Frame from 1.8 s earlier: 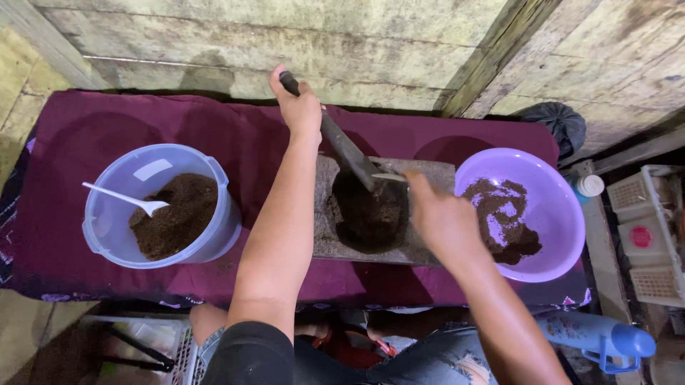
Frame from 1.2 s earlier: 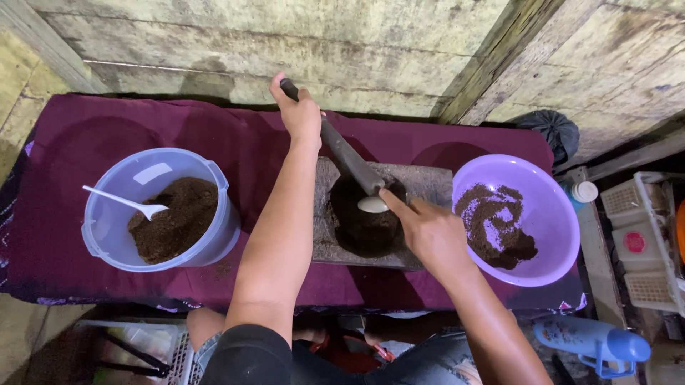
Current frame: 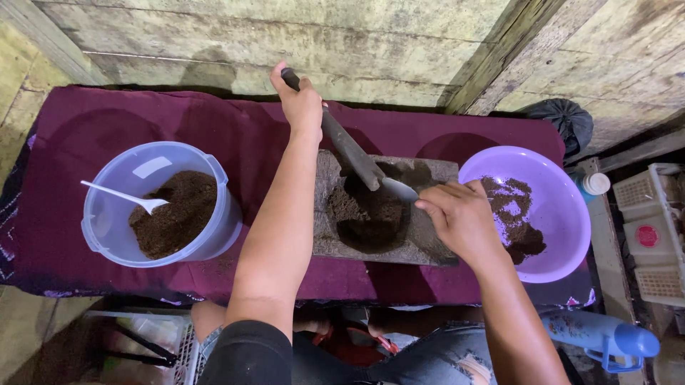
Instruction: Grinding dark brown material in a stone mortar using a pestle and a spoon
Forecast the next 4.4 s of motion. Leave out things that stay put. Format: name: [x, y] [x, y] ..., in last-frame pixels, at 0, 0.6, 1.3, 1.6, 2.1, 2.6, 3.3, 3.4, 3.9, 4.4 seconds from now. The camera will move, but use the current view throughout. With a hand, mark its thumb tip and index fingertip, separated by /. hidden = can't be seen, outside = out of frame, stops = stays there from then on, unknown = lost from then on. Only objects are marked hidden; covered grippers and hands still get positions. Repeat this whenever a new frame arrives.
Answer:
dark cylindrical pestle: [334, 132] [335, 132] [334, 131] [334, 132] [333, 130] [335, 130] [330, 127] [330, 128] [348, 185] [339, 231]
metal spoon: [412, 196] [410, 191] [400, 199] [407, 194] [405, 188] [425, 194] [417, 154] [413, 150] [409, 152] [405, 150]
left hand: [302, 80]/[287, 63] [301, 81]/[287, 64] [303, 78]/[286, 62] [303, 79]/[287, 61] [303, 78]/[285, 58] [303, 78]/[284, 58] [308, 69]/[280, 51] [302, 55]/[307, 70] [375, 159]/[358, 138] [373, 202]/[357, 218]
right hand: [418, 202]/[422, 203] [419, 192]/[422, 201] [406, 202]/[414, 208] [417, 194]/[421, 203] [416, 189]/[415, 201] [435, 195]/[437, 199] [419, 135]/[428, 157] [418, 138]/[424, 157] [413, 150]/[421, 161] [405, 153]/[413, 158]

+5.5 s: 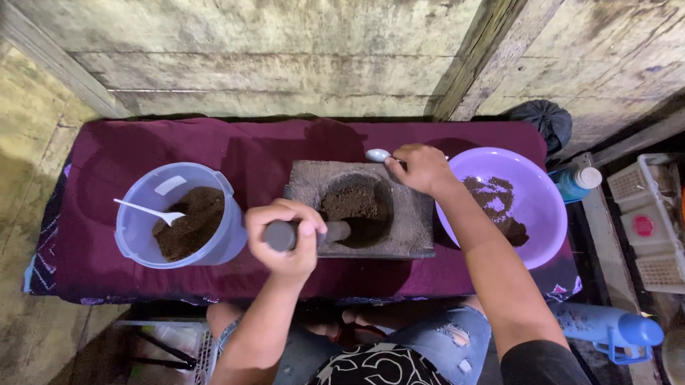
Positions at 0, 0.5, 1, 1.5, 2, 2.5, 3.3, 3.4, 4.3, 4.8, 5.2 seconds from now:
dark cylindrical pestle: [308, 233] [300, 227] [312, 232] [313, 234] [317, 231] [326, 230] [319, 233] [315, 235] [326, 239] [333, 247] [344, 249]
left hand: [314, 215]/[297, 217] [311, 203]/[300, 222] [318, 204]/[317, 217] [322, 214]/[311, 234] [330, 216]/[321, 228] [343, 212]/[336, 226] [334, 219]/[317, 234] [332, 220]/[316, 242] [343, 222]/[323, 245] [349, 238]/[327, 260] [360, 246]/[341, 259]

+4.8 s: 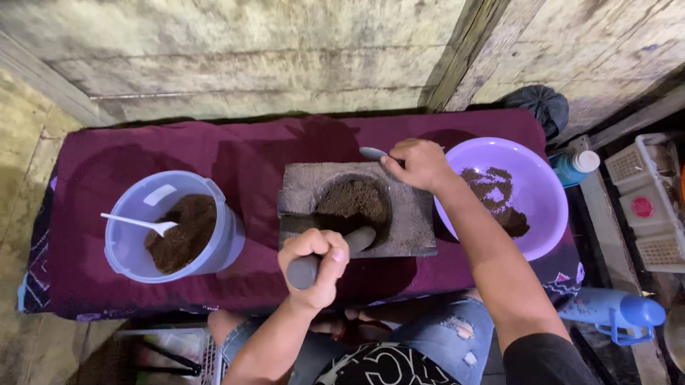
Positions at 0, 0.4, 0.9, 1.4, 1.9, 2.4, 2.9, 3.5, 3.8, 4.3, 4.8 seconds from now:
dark cylindrical pestle: [330, 256] [341, 257] [318, 247] [325, 244] [323, 244] [326, 238] [325, 237] [327, 233] [321, 244] [334, 242] [331, 239]
left hand: [346, 245]/[324, 269] [357, 254]/[338, 268] [333, 231]/[315, 253] [348, 228]/[328, 249] [336, 226]/[324, 244] [341, 220]/[330, 237] [339, 222]/[336, 233] [337, 216]/[328, 237] [335, 226]/[322, 242] [349, 229]/[335, 244] [345, 225]/[331, 240]

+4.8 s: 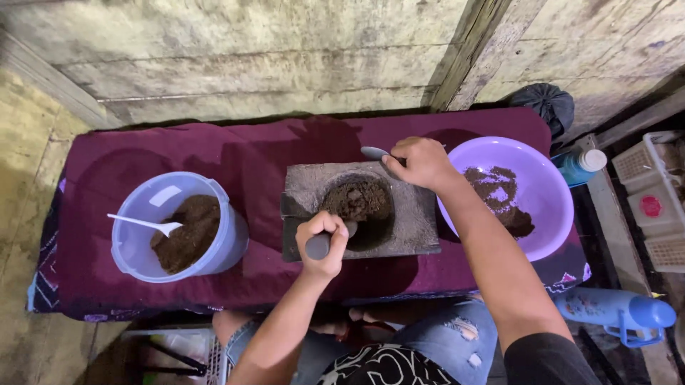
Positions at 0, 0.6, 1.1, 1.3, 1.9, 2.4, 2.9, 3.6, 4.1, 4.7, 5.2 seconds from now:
dark cylindrical pestle: [332, 238] [328, 235] [324, 237] [326, 246] [335, 240] [336, 233] [349, 230] [325, 235] [324, 229] [310, 239] [326, 238]
metal spoon: [384, 155] [382, 156] [411, 157] stops
left hand: [346, 224]/[331, 239] [340, 221]/[326, 238] [338, 223]/[324, 238] [346, 231]/[329, 249] [349, 231]/[336, 244] [351, 222]/[337, 238] [366, 219]/[356, 235] [349, 224]/[331, 242] [332, 203]/[328, 219] [308, 216]/[303, 234] [339, 221]/[327, 240]
right hand: [383, 157]/[403, 166] [384, 157]/[395, 165] [382, 157]/[391, 162] [381, 158]/[391, 159] [381, 156]/[390, 162] [379, 154]/[388, 160] [379, 155]/[387, 160] [381, 156]/[389, 161] stops

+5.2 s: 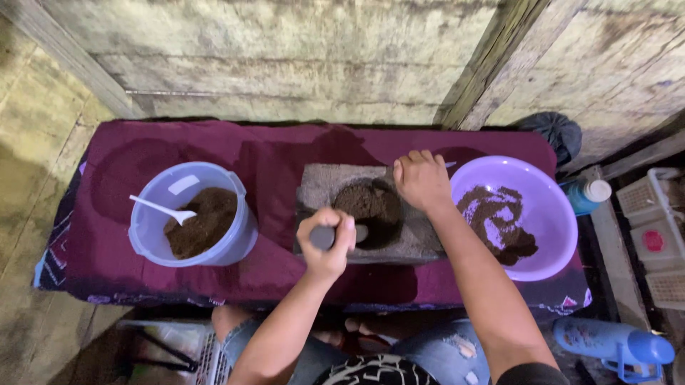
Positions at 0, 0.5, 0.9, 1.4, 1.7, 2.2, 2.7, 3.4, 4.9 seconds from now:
dark cylindrical pestle: [338, 235] [339, 234] [339, 235] [335, 224] [334, 218] [338, 212] [334, 215] [335, 217] [343, 217]
left hand: [352, 219]/[338, 237] [358, 215]/[342, 232] [359, 216]/[346, 236] [353, 203]/[339, 220] [340, 197]/[334, 216] [349, 187]/[345, 198] [340, 187]/[336, 205] [345, 189]/[337, 209] [355, 194]/[347, 212]

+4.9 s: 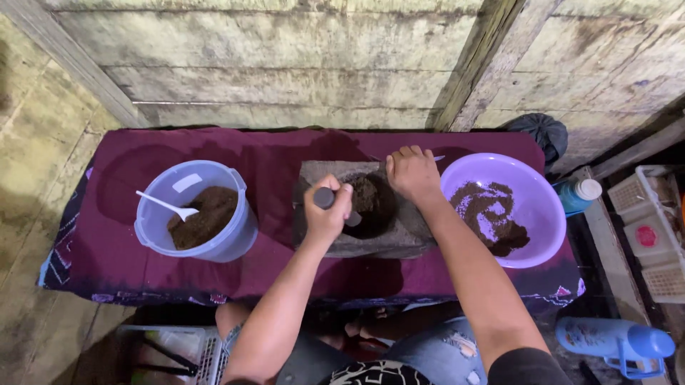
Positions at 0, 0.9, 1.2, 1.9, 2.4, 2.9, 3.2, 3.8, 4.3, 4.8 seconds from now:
dark cylindrical pestle: [337, 207] [345, 171] [347, 168] [335, 166] [320, 150] stops
metal spoon: [412, 161] [409, 160] [396, 157] [397, 188] [400, 185] [368, 190] [372, 182] stops
left hand: [348, 185]/[340, 202] [348, 134]/[343, 149] [337, 138]/[341, 144] [334, 131]/[334, 136] [294, 110]/[305, 121] [302, 116]/[301, 120] stops
right hand: [389, 158]/[396, 163] [390, 161]/[398, 161] [401, 158]/[404, 160] [402, 190]/[400, 184] [401, 189]/[400, 179] [382, 192]/[366, 184] [387, 185]/[371, 174] stops

